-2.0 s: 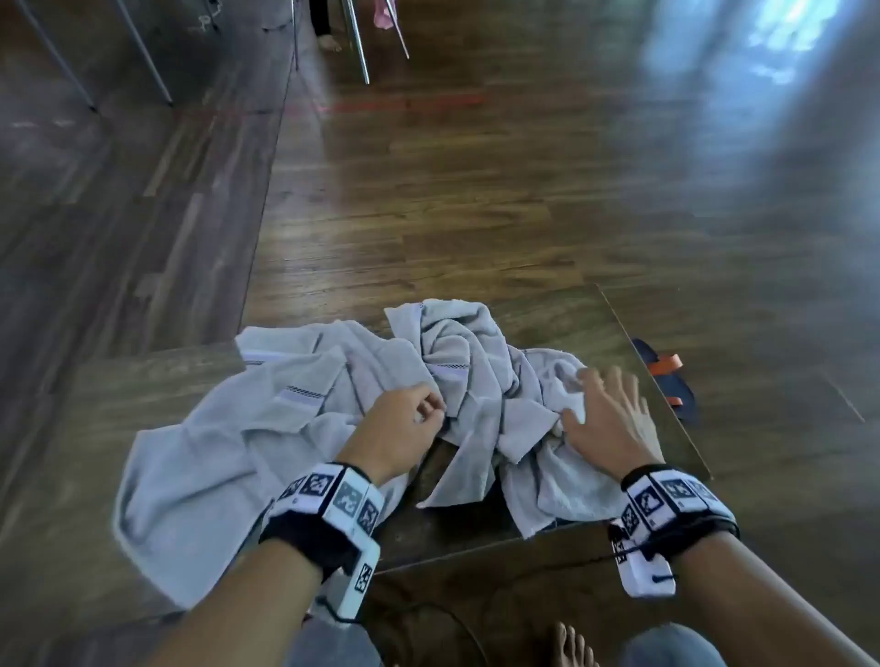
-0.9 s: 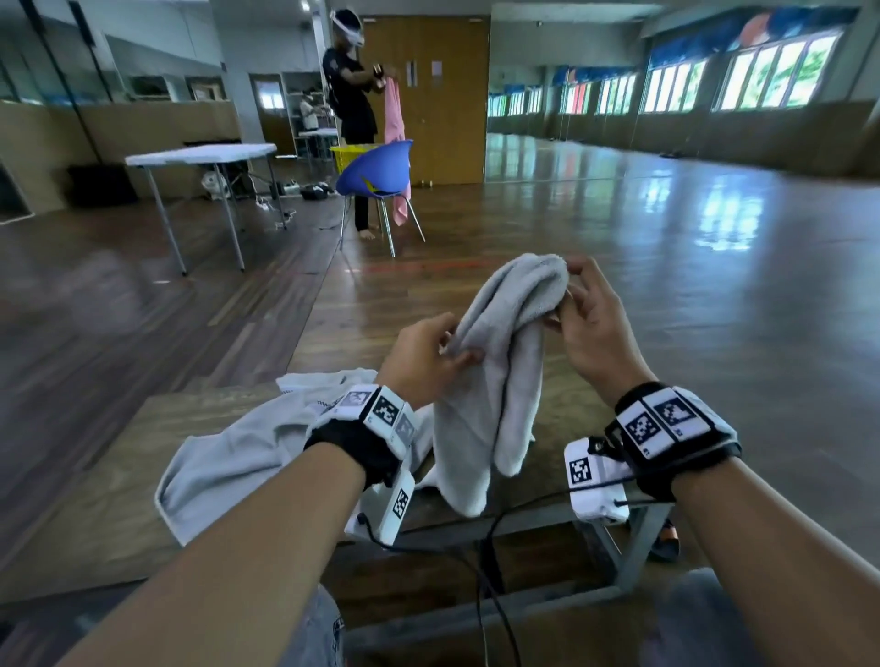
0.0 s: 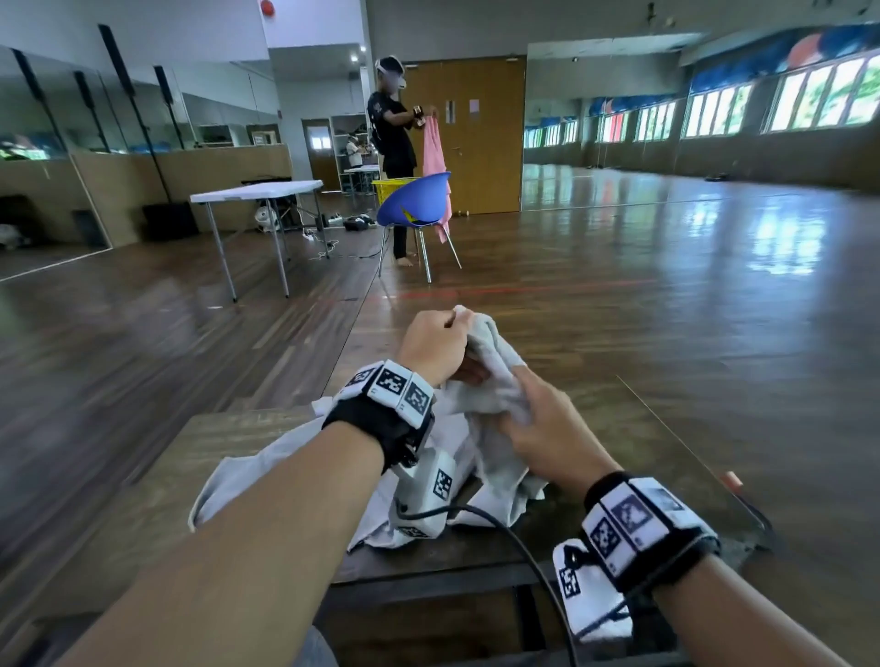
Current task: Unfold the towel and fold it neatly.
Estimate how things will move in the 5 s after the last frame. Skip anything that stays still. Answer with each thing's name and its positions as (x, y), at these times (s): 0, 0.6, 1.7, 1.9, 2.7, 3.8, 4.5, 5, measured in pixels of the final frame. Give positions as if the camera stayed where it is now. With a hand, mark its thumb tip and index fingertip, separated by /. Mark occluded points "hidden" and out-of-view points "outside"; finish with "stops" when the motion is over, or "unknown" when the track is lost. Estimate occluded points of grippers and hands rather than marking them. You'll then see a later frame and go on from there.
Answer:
light grey towel with checkered stripe: (492, 406) (499, 424) (521, 353) (515, 428) (529, 514) (577, 446) (576, 504) (557, 447)
left hand: (468, 312)/(475, 339) (432, 349)/(445, 351) (399, 285)/(410, 276) (416, 381)/(424, 371) (484, 460)/(468, 481) (503, 383)/(478, 410) (538, 477)/(511, 481) (537, 437)/(509, 437)
right hand: (491, 416)/(489, 395) (531, 386)/(539, 389) (636, 307)/(610, 290) (630, 395)/(631, 425) (588, 472)/(626, 500) (660, 378)/(636, 393) (608, 495)/(630, 518) (608, 419)/(605, 431)

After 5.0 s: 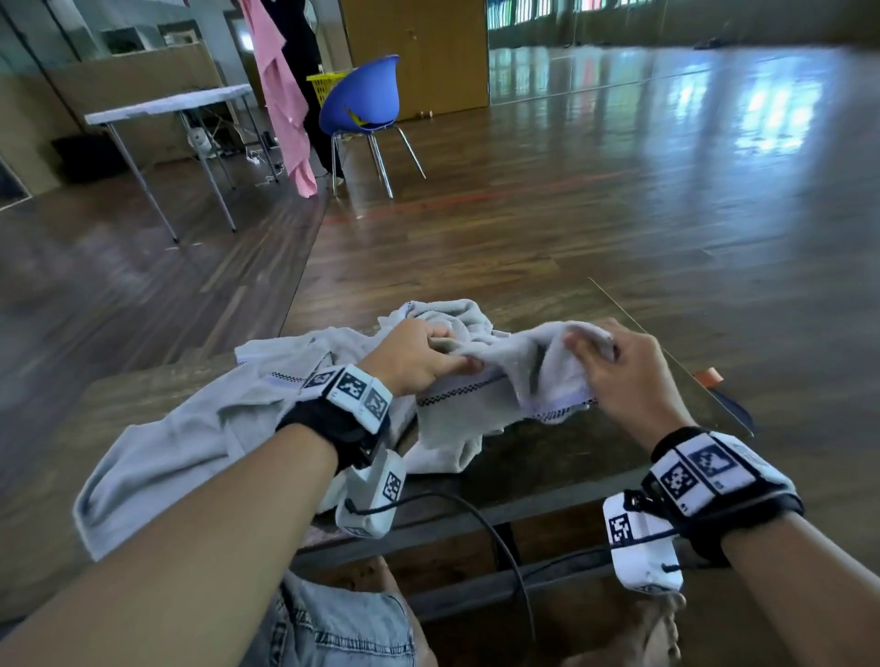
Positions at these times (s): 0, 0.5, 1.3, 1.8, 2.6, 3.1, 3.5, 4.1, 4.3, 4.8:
light grey towel with checkered stripe: (506, 377) (497, 415) (381, 264) (373, 275) (376, 293) (377, 282) (410, 410) (423, 390) (427, 393) (418, 375)
left hand: (481, 366)/(447, 370) (459, 403)/(449, 405) (311, 253)/(305, 272) (305, 291)/(293, 284) (289, 299)/(297, 299) (242, 275)/(228, 315) (254, 402)/(243, 419) (322, 312)/(311, 326) (350, 317)/(346, 330) (355, 265)/(358, 277)
right hand: (569, 334)/(567, 349) (523, 368)/(544, 390) (447, 225)/(452, 244) (440, 239)/(451, 257) (465, 268)/(454, 274) (526, 249)/(500, 251) (560, 337)/(560, 365) (492, 298)/(502, 319) (479, 298)/(489, 315) (459, 277)/(454, 287)

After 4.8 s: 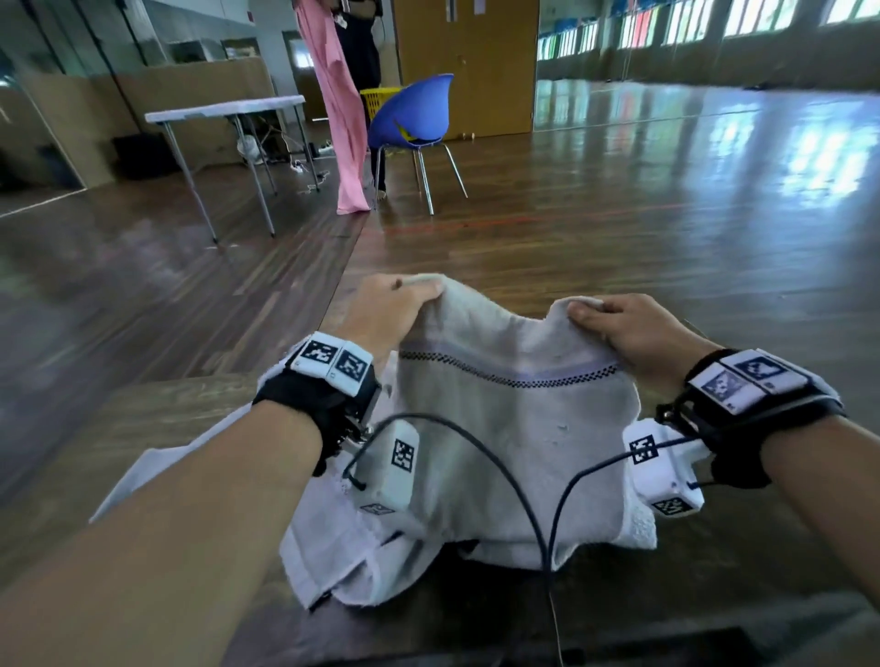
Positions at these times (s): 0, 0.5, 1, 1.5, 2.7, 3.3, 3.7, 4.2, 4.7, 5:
light grey towel with checkered stripe: (509, 429) (528, 510) (572, 499) (583, 488) (599, 493) (597, 494) (595, 493) (602, 491) (605, 484) (580, 471)
left hand: (444, 285)/(443, 299) (450, 458)/(437, 467) (515, 379)/(464, 376) (560, 384)/(560, 408) (606, 381)/(589, 401) (610, 380)/(605, 388) (597, 384)/(594, 388) (608, 398)/(586, 390) (579, 434)/(555, 450) (504, 411)/(472, 429)
right hand: (567, 309)/(557, 321) (598, 454)/(599, 470) (592, 432)/(587, 430) (610, 419)/(608, 408) (600, 394)/(616, 380) (601, 389)/(605, 376) (598, 386)/(601, 375) (612, 377)/(614, 379) (641, 364)/(647, 374) (699, 334)/(700, 352)

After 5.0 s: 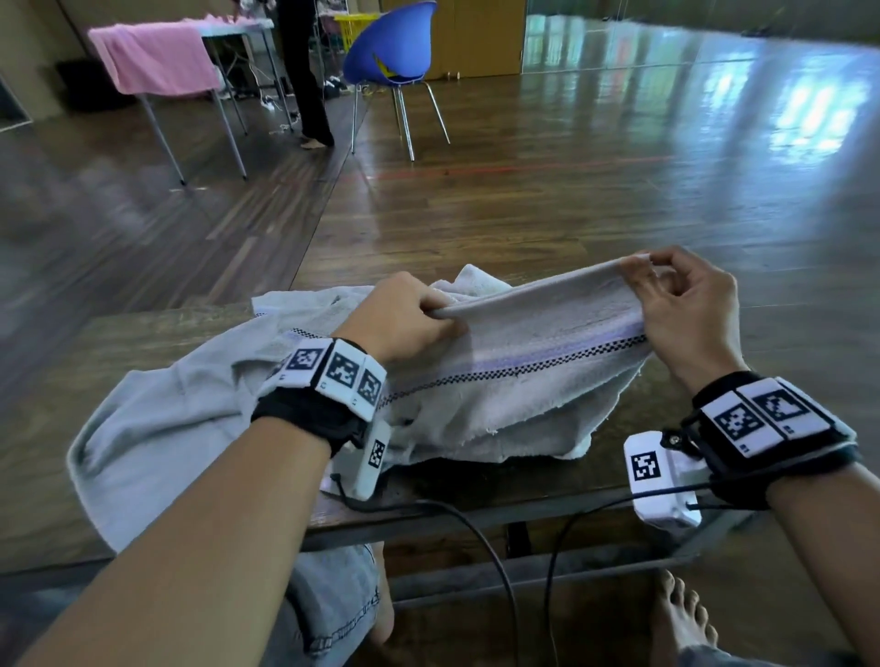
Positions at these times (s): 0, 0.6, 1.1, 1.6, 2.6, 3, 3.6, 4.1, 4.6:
light grey towel with checkered stripe: (520, 371) (505, 371) (506, 375) (503, 215) (489, 369) (489, 382) (494, 380) stops
left hand: (459, 325)/(430, 339) (394, 322)/(392, 309) (384, 316)/(374, 324) (346, 89)/(330, 92) (355, 230)/(335, 204) (542, 451)/(533, 430) (545, 453)/(539, 449) (547, 448)/(537, 447) (525, 405)/(512, 410)
right hand: (623, 251)/(625, 269) (617, 265)/(618, 278) (619, 285)/(621, 303) (729, 83)/(718, 103) (634, 258)/(633, 244) (584, 456)/(636, 490) (606, 445)/(616, 462) (600, 435)/(615, 455) (610, 426)/(613, 420)

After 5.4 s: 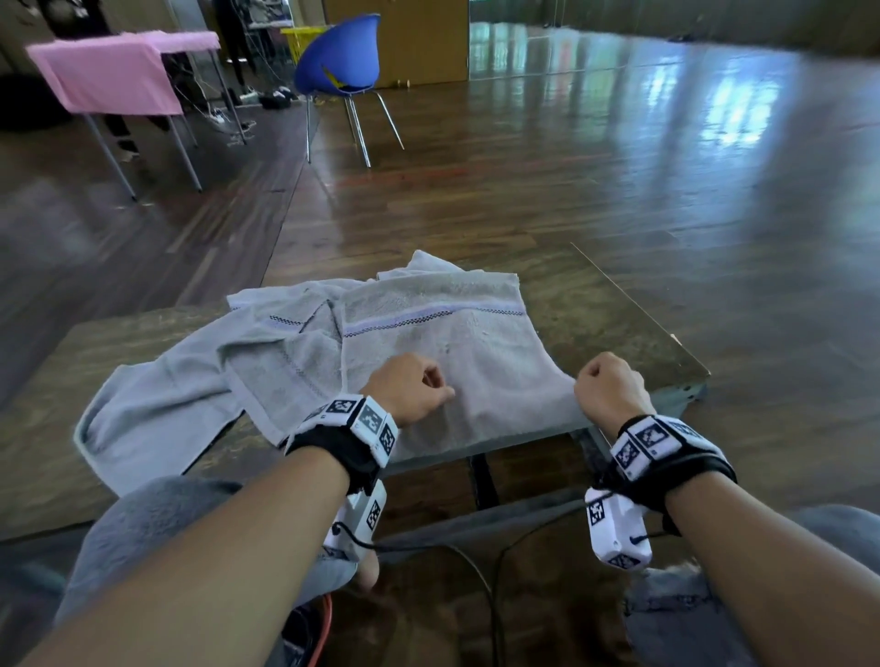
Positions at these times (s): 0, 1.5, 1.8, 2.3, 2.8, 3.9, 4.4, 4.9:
light grey towel with checkered stripe: (454, 360) (448, 358) (464, 327) (459, 197) (477, 348) (479, 359) stops
left hand: (453, 388)/(441, 396) (351, 332)/(347, 336) (325, 285)/(321, 300) (317, 169)/(330, 184) (385, 347)/(369, 349) (378, 343)/(370, 367) (386, 324)/(373, 348) (400, 317)/(384, 310)
right hand: (591, 381)/(580, 384) (537, 304)/(556, 295) (563, 270)/(576, 245) (587, 197)/(586, 163) (573, 351)/(583, 358) (580, 374)/(588, 384) (550, 340)/(577, 343) (547, 330)/(560, 317)

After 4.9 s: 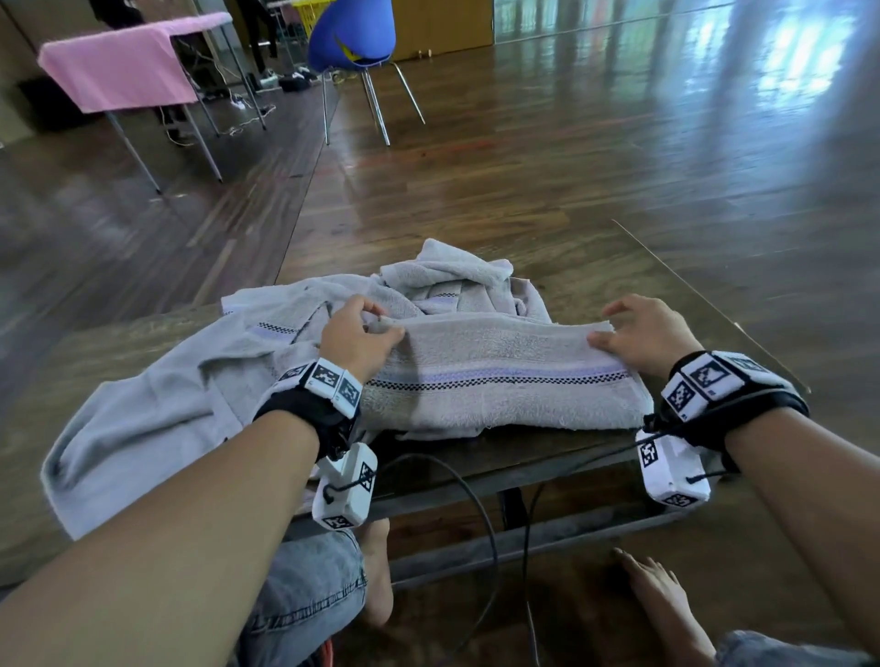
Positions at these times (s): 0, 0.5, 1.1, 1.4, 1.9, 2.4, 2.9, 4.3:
light grey towel with checkered stripe: (502, 374) (495, 374) (495, 368) (497, 371) (496, 371) (513, 333) (583, 369) (591, 378)
left hand: (403, 325)/(385, 316) (397, 339)/(385, 334) (388, 315)/(382, 320) (391, 321)/(382, 323) (396, 338)/(388, 342) (398, 281)/(390, 277) (444, 382)/(451, 368) (522, 347)/(521, 327)
right hand: (586, 335)/(602, 317) (589, 327)/(601, 328) (590, 321)/(603, 321) (590, 324)/(607, 323) (580, 331)/(587, 320) (626, 288)/(640, 279) (765, 403)/(745, 384) (648, 375)/(651, 359)

